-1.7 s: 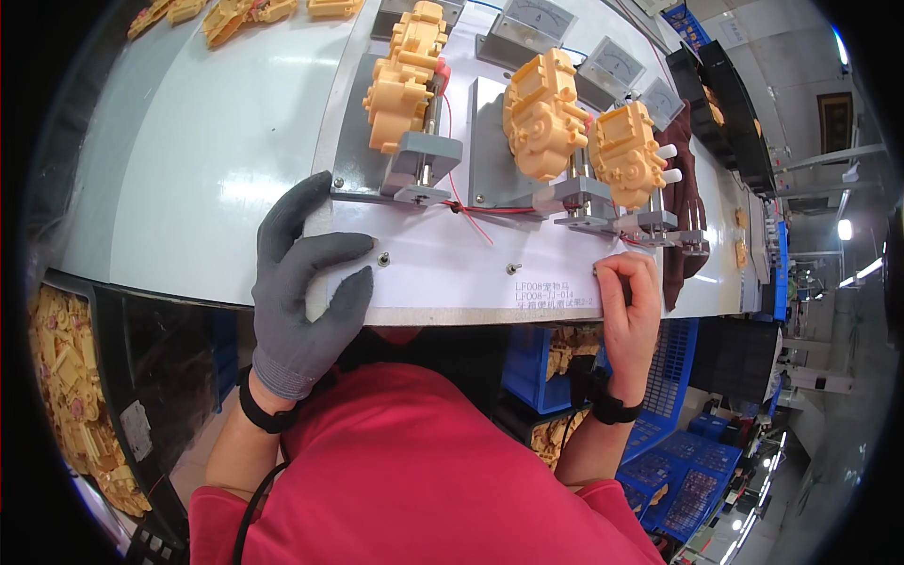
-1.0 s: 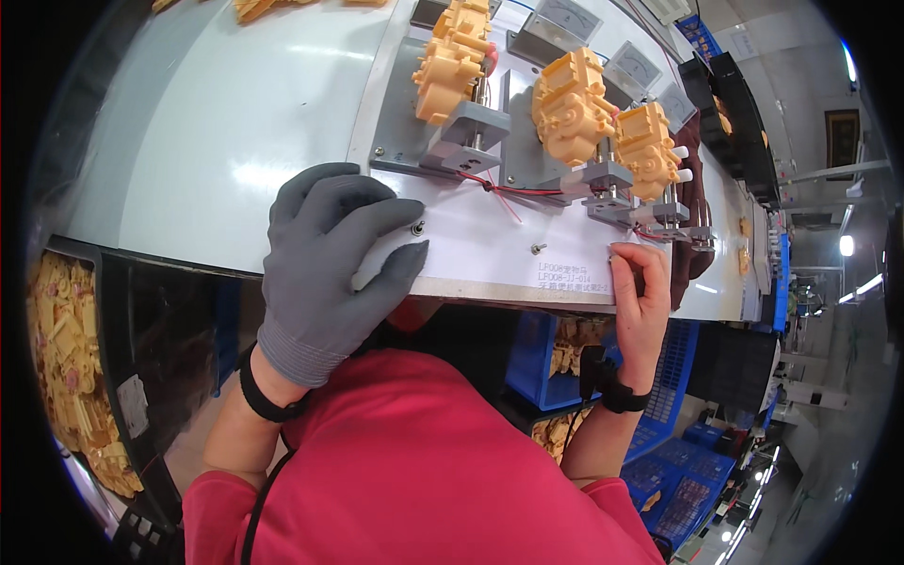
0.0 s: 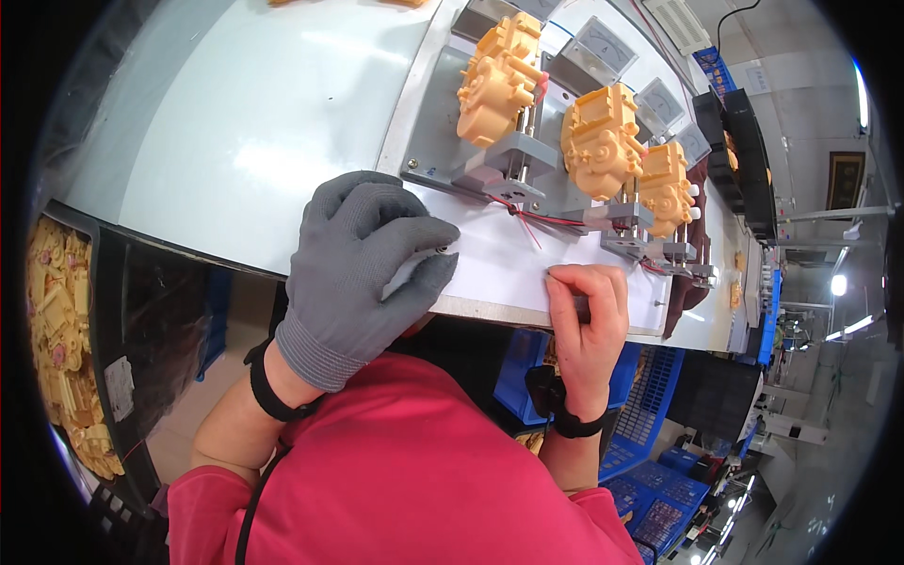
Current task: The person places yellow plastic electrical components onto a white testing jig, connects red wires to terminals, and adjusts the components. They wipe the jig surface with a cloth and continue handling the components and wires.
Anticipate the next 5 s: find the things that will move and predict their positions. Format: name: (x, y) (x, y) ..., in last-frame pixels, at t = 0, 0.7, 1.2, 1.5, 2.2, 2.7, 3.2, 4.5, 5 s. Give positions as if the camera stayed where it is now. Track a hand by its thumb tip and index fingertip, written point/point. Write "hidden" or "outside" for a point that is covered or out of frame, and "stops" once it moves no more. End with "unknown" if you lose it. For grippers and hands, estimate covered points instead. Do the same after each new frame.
right hand: (548, 282)/(558, 274) (548, 283)/(560, 278) (546, 285)/(562, 273) (547, 287)/(562, 275) (549, 284)/(562, 274) (551, 283)/(562, 275) (626, 299)/(632, 292) (616, 298)/(621, 288) (619, 293)/(621, 286)

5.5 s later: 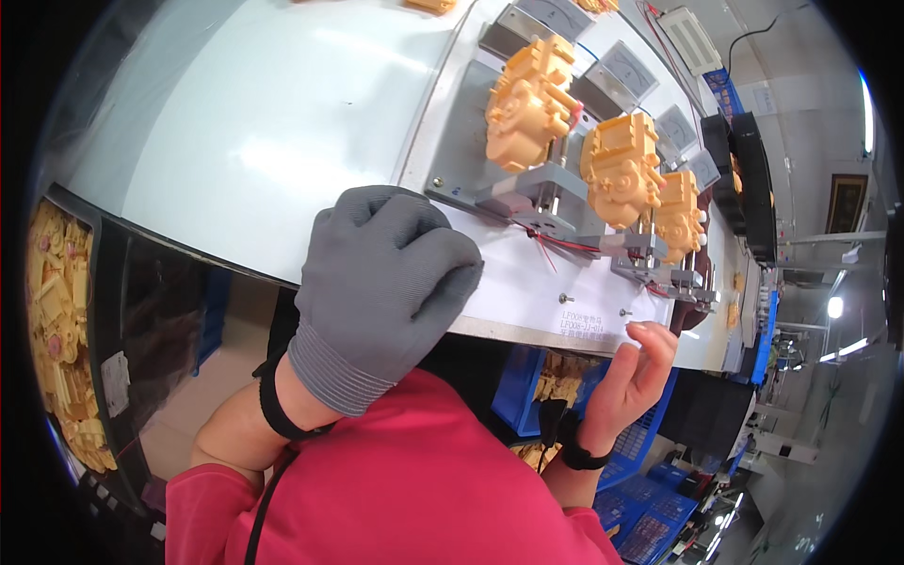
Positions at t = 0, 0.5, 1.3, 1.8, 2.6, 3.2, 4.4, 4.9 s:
left hand: (455, 270)/(458, 258) (447, 264)/(453, 250) (448, 271)/(452, 260) (439, 274)/(449, 262) (454, 276)/(458, 256) (420, 288)/(434, 241) (437, 259)/(449, 235) (430, 135)/(431, 88)
right hand: (621, 343)/(633, 331) (519, 331)/(540, 319) (509, 324)/(521, 313) (517, 340)/(524, 326) (511, 335)/(515, 328) (495, 291)/(561, 232) (488, 275)/(563, 229) (494, 271)/(558, 212)

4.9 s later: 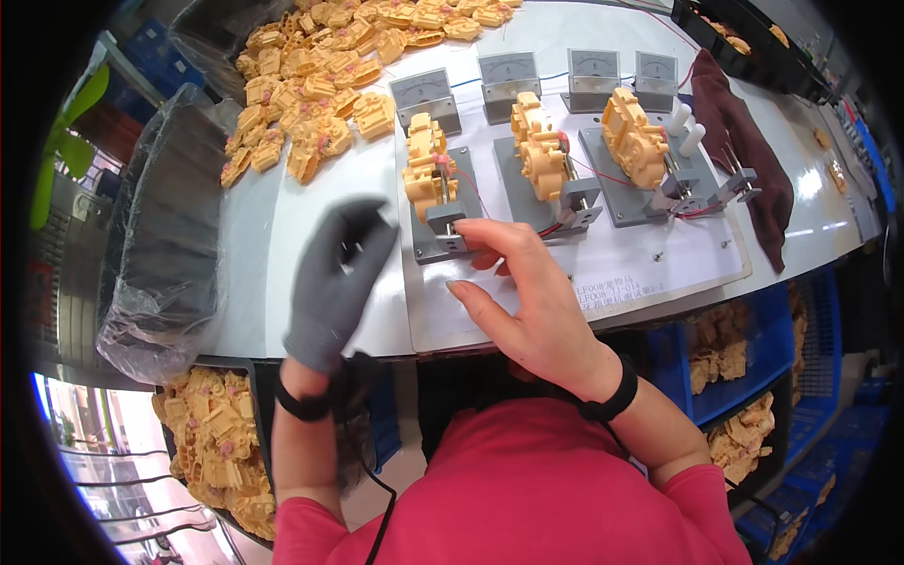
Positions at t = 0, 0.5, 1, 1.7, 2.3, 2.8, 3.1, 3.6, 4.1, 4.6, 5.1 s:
yellow plastic gearbox: (428, 165) (406, 145) (671, 361) hidden hidden hidden hidden hidden hidden hidden hidden
left hand: (390, 234)/(380, 206) (400, 136)/(384, 76) (588, 420)/(620, 311) (452, 336)/(471, 293) (483, 317)/(487, 299) (480, 318)/(484, 300) (482, 318)/(486, 299) (483, 318)/(484, 299) (486, 319)/(485, 299) (487, 310)/(483, 297) (481, 313)/(480, 296)
right hand: (461, 291)/(467, 230) (424, 307)/(429, 260) (675, 359)/(675, 317) (771, 359)/(767, 355) (575, 281)/(582, 273) (577, 285)/(578, 270) (579, 285)/(577, 270) (577, 285)/(580, 274) (579, 288)/(582, 276) (600, 265)/(625, 215) (582, 248)/(602, 192)

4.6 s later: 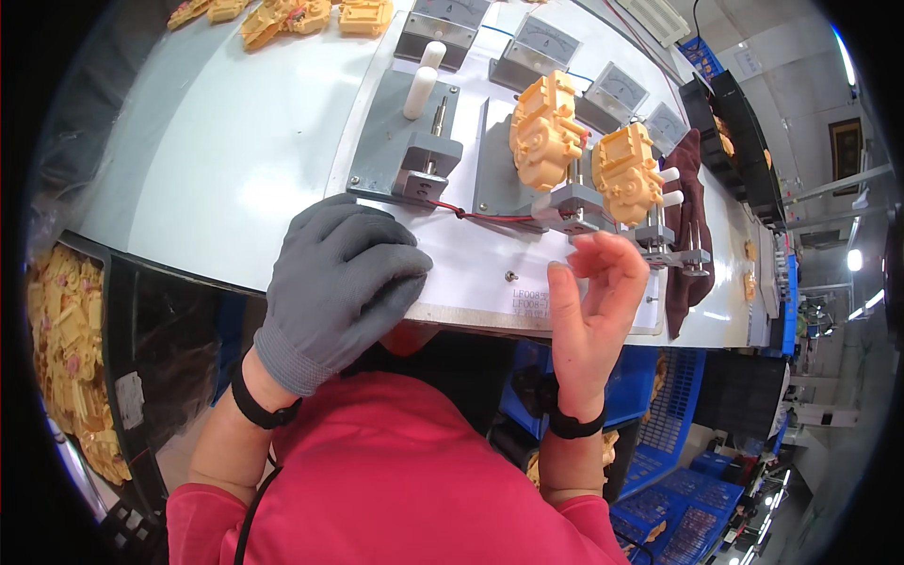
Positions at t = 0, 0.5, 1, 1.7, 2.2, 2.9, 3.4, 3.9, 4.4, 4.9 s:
left hand: (410, 279)/(414, 264) (400, 280)/(409, 261) (505, 133)/(587, 131) unknown
right hand: (545, 274)/(592, 239) (538, 252)/(586, 208) (531, 255)/(563, 233) (536, 267)/(563, 235) (600, 260)/(625, 239) (604, 277)/(608, 273) (603, 282)/(606, 273) (599, 284)/(603, 275) (590, 292)/(598, 281) (587, 294)/(594, 288)

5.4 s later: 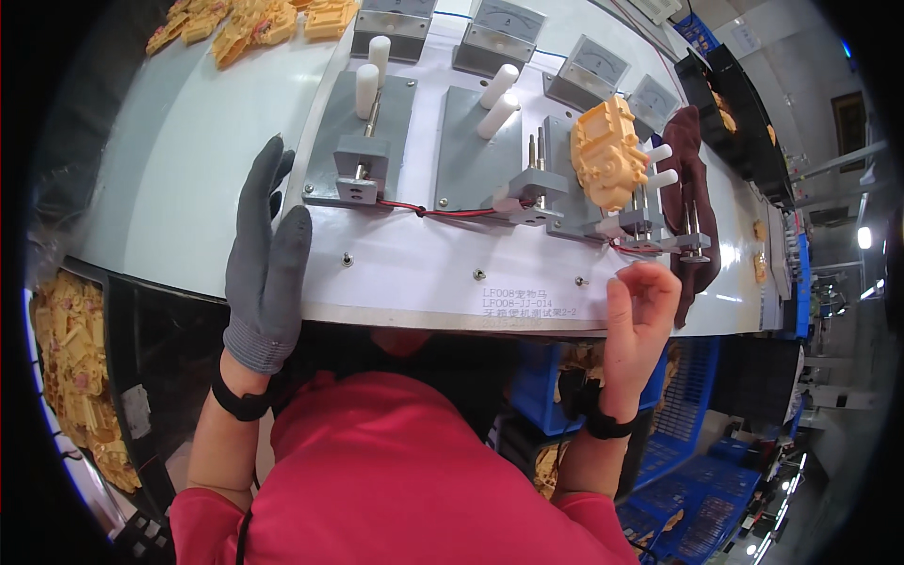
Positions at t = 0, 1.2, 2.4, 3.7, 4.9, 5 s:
left hand: (295, 213)/(270, 145) (301, 219)/(280, 149) (296, 213)/(276, 150) (277, 206)/(274, 141) (550, 79)/(642, 55) (562, 103)/(643, 97)
right hand: (606, 287)/(632, 270) (624, 255)/(660, 231) (617, 258)/(658, 229) (585, 286)/(590, 279) (600, 265)/(631, 258) (599, 264)/(630, 256)

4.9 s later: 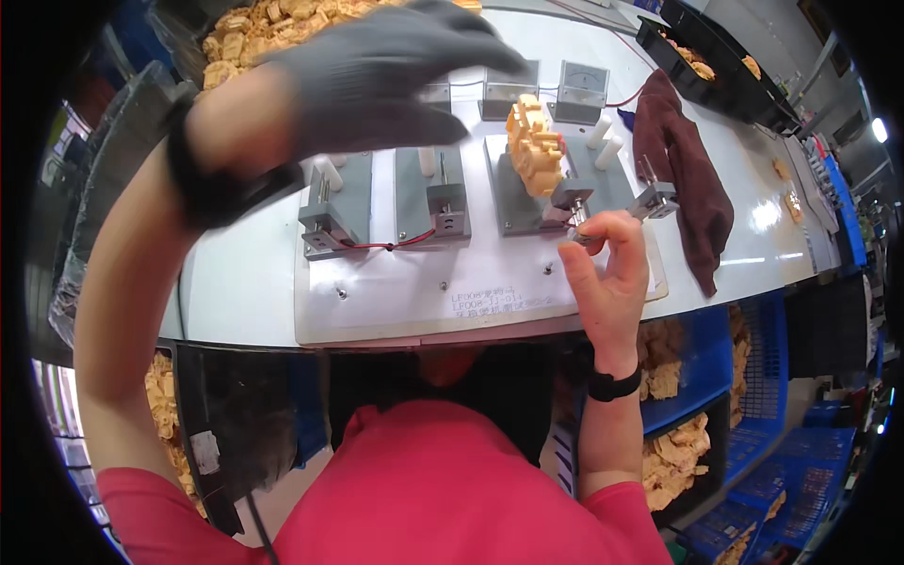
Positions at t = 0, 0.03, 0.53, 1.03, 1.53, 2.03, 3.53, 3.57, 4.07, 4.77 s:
yellow plastic gearbox: (534, 144) (534, 144) (556, 78) (70, 229) hidden hidden hidden hidden hidden hidden
yellow plastic gearbox: (234, 156) (234, 156) (234, 156) (234, 156) (247, 145) (200, 175) (281, 135) (282, 134) (278, 134) (297, 136)
yellow plastic gearbox: (259, 132) (259, 132) (259, 132) (259, 132) (259, 132) (224, 159) stops
left hand: (417, 114)/(478, 52) (447, 125)/(516, 83) (495, 85)/(528, 58) (72, 222)/(65, 210) (260, 136)/(238, 111) (205, 162)/(206, 156) (252, 125)/(272, 125) (253, 125)/(273, 124) (258, 136)/(289, 131) (303, 150)/(296, 99)
right hand: (556, 247)/(586, 231) (553, 247)/(582, 230) (569, 248)/(586, 226) (580, 246)/(597, 218) (595, 242)/(613, 208) (385, 310)/(391, 252) (335, 297)/(334, 255) (335, 297)/(333, 255) stops

